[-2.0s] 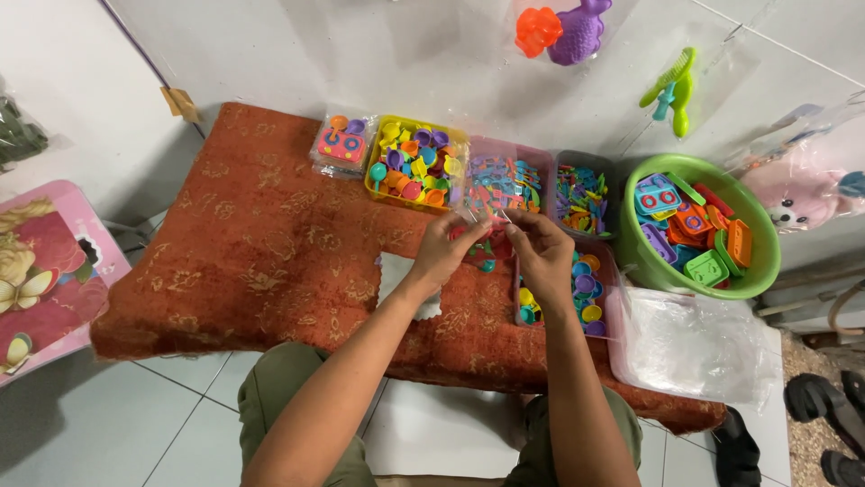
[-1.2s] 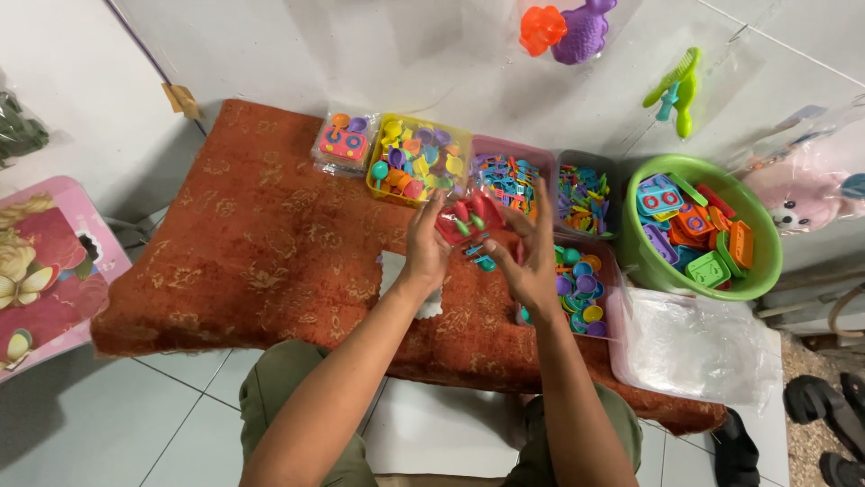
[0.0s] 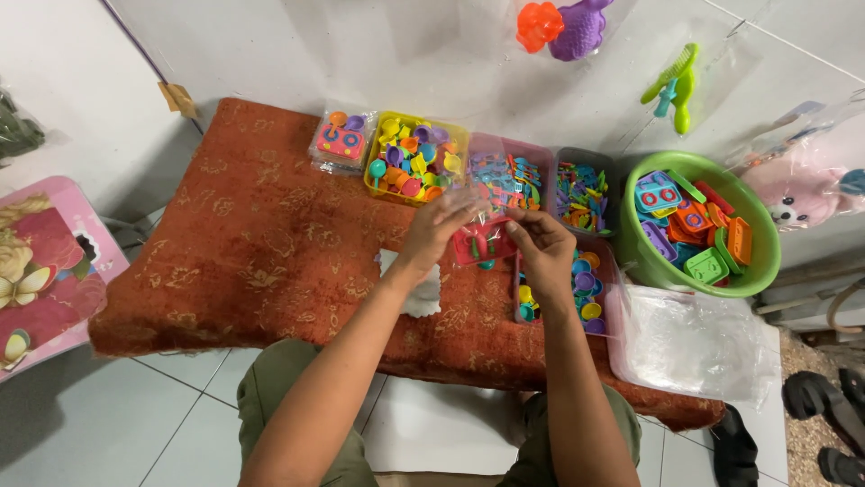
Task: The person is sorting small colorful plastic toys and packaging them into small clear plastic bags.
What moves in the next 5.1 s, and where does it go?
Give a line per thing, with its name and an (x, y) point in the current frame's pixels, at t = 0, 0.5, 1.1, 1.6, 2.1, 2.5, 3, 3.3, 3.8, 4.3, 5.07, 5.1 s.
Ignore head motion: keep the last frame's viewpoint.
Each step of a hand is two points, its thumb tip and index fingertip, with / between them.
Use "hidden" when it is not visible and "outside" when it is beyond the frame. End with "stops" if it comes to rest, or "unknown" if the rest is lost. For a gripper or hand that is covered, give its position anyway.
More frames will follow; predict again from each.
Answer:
clear plastic bag: (487, 200) (421, 150) (416, 161) (479, 233) (485, 362) (485, 424) (483, 435) (479, 451) (484, 458) outside stops
red toy stove: (482, 242) (430, 224) (419, 235) (444, 332) (472, 442) outside outside outside outside outside outside outside
blue toy cutlery set: (474, 243) (473, 241) (473, 226) (503, 269) (498, 388) (490, 453) (489, 473) outside outside (530, 484) stops
left hand: (485, 203)/(482, 191) (423, 171)/(436, 158) (416, 169)/(436, 162) (474, 256)/(485, 260) (500, 406)/(503, 371) (506, 464)/(506, 477) (478, 484)/(491, 453) (459, 474)/(486, 433) (464, 485)/(490, 460) outside/(514, 477) outside/(513, 465) outside/(514, 467)
right hand: (508, 224)/(509, 212) (477, 252)/(473, 242) (489, 227)/(490, 222) (534, 266)/(536, 259) (522, 381)/(527, 371) (498, 429)/(506, 416) (506, 446)/(506, 438) (507, 469)/(505, 459) (558, 484)/(562, 474) (545, 450)/(555, 440) stops

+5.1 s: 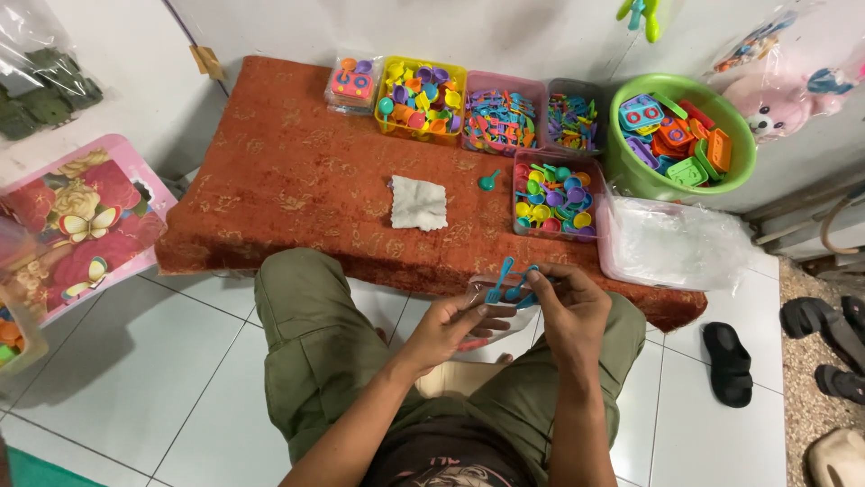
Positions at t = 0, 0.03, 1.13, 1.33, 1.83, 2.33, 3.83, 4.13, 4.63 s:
red toy stove: (472, 341) (471, 342) (475, 352) (474, 351) (477, 355) (478, 356) (469, 361) (469, 359) (471, 339)
blue toy cutlery set: (512, 285) (512, 286) (512, 287) (513, 288) (503, 289) (502, 304) (502, 307) (492, 327) (484, 310)
left hand: (491, 306)/(505, 294) (491, 305)/(506, 295) (490, 317)/(505, 302) (491, 315)/(504, 299) (496, 317)/(511, 304) (501, 323)/(516, 313) (486, 302)/(505, 315) (484, 305)/(503, 287) (473, 292)/(493, 275)
right hand: (531, 273)/(537, 266) (530, 272)/(536, 265) (524, 274)/(530, 269) (526, 273)/(530, 267) (515, 273)/(519, 267) (510, 287)/(511, 287) (519, 291)/(521, 289) (506, 305)/(505, 302) (501, 296)/(503, 280)

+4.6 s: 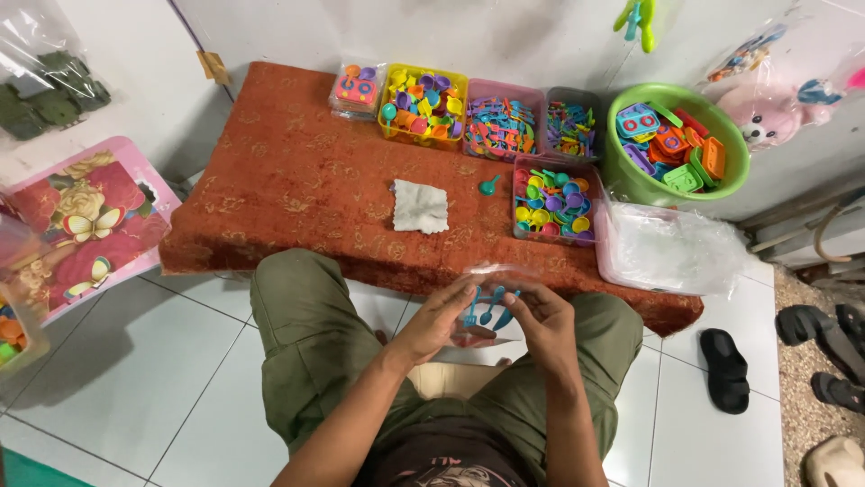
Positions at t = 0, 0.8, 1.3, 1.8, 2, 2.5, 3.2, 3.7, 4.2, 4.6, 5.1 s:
clear plastic bag: (489, 303) (500, 295) (485, 292) (477, 285) (487, 281) (496, 277) (500, 279) (490, 278) (476, 270) (472, 265) (468, 259)
red toy stove: (473, 337) (472, 344) (468, 354) (465, 350) (468, 346) (471, 339) (471, 339) (471, 336) (471, 333) (467, 329) (465, 324)
blue toy cutlery set: (487, 308) (493, 288) (471, 325) (464, 315) (472, 311) (478, 310) (481, 317) (476, 328) (471, 328) (467, 325) (466, 320)
left hand: (476, 290)/(495, 274) (479, 352)/(492, 331) (475, 349)/(484, 337) (472, 343)/(479, 331) (470, 342)/(477, 327) (471, 335)/(481, 324) (463, 329)/(483, 321) (456, 330)/(476, 317) (458, 330)/(474, 314) (457, 323)/(470, 314) (465, 331)/(467, 311)
right hand: (503, 295)/(505, 279) (523, 274)/(525, 267) (494, 296)/(492, 279) (480, 312)/(481, 305) (488, 307)/(488, 300) (479, 311)/(484, 300) (469, 308)/(476, 301) (491, 301)/(489, 291) (483, 317)/(486, 307) (489, 320)/(488, 304) (492, 317)/(494, 312)

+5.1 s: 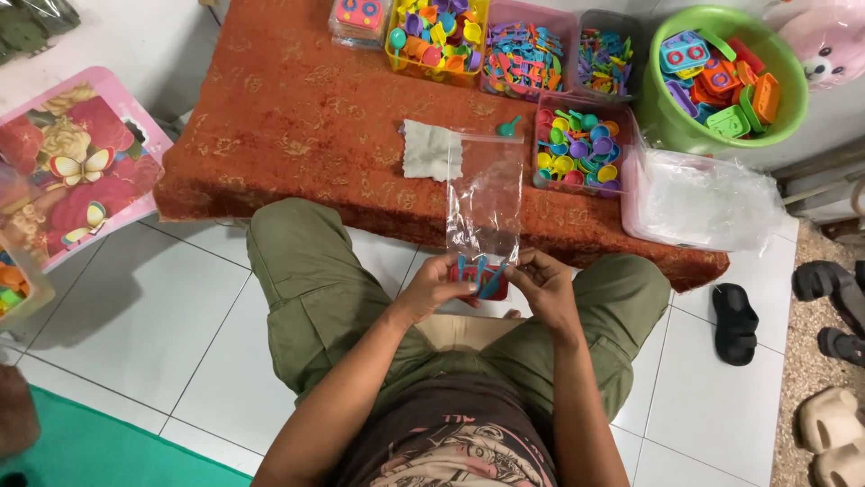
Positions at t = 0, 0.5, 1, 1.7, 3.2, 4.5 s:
clear plastic bag: (484, 211) (469, 201) (452, 197) (450, 194) (442, 223) (446, 229)
red toy stove: (478, 280) (477, 269) (474, 261) (473, 262) stops
blue toy cutlery set: (480, 276) (474, 265) (472, 258) (470, 259) (465, 263) (468, 269)
left hand: (480, 288)/(482, 267) (482, 286)/(478, 262) (480, 266)/(473, 254) (480, 271)/(471, 255) (461, 246)/(465, 248) (488, 242)/(474, 244)
right hand: (507, 273)/(510, 267) (478, 282)/(509, 252) (483, 278)/(500, 266) (491, 274)/(494, 272) (468, 279)/(487, 269) (464, 287)/(483, 267)

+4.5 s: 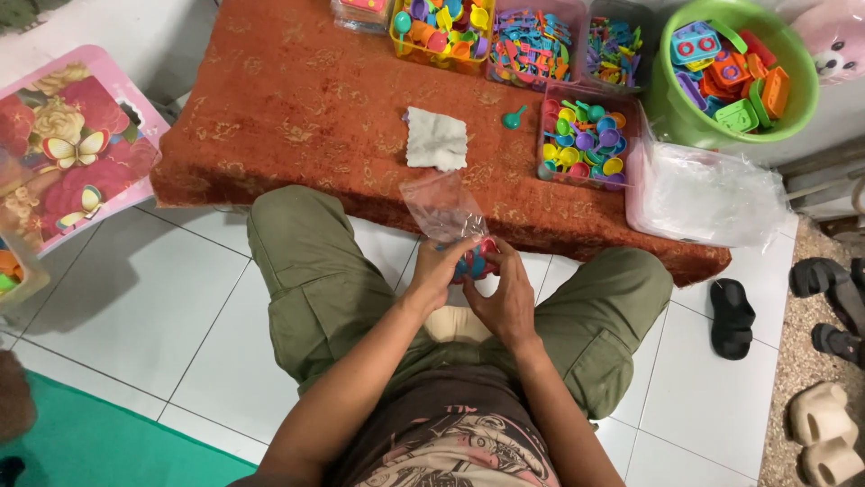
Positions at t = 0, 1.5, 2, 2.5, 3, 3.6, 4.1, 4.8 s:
left hand: (493, 235)/(478, 236) (497, 273)/(490, 250) (489, 278)/(489, 256) (497, 279)/(495, 257) (484, 254)/(488, 254) (499, 251)/(490, 247) (482, 240)/(477, 239) (500, 256)/(489, 256)
right hand: (466, 279)/(486, 260) (497, 264)/(502, 258) (497, 267)/(501, 261) (495, 264)/(500, 254) (479, 272)/(496, 250) (483, 274)/(487, 251) (480, 274)/(489, 258) (498, 265)/(517, 245)

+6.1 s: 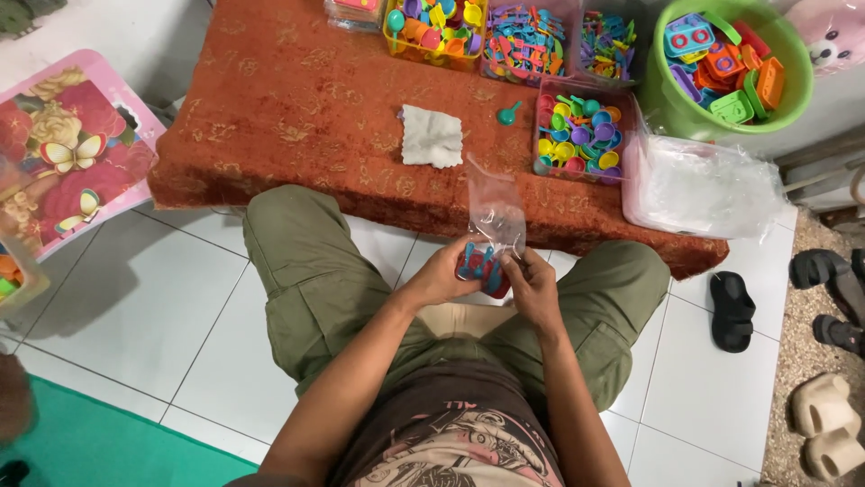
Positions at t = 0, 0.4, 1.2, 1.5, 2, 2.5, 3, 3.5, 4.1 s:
clear plastic bag: (495, 227) (493, 230) (498, 237) (497, 235) (529, 213) (444, 199) (421, 203) (422, 193) (456, 211)
red toy stove: (484, 269) (483, 269) (485, 278) (481, 276) (490, 253) (444, 233) (450, 238) (454, 248) (461, 272)
blue toy cutlery set: (481, 266) (481, 266) (480, 272) (473, 270) (462, 254) (452, 238) (441, 222) (448, 235) (461, 258)
left hand: (483, 290)/(489, 242) (485, 288)/(490, 243) (487, 260)/(491, 256) (483, 268)/(484, 263) (487, 255)/(461, 209) (426, 212)/(428, 197) (405, 198)/(420, 187) (423, 208)/(439, 204) (458, 219)/(482, 229)
right hand: (508, 258)/(505, 262) (502, 261)/(501, 262) (500, 258)/(497, 259) (505, 254)/(505, 247) (514, 232)/(520, 232) (493, 171)/(490, 176) (455, 134)/(445, 116) (447, 134)/(458, 117) (511, 177)/(514, 173)

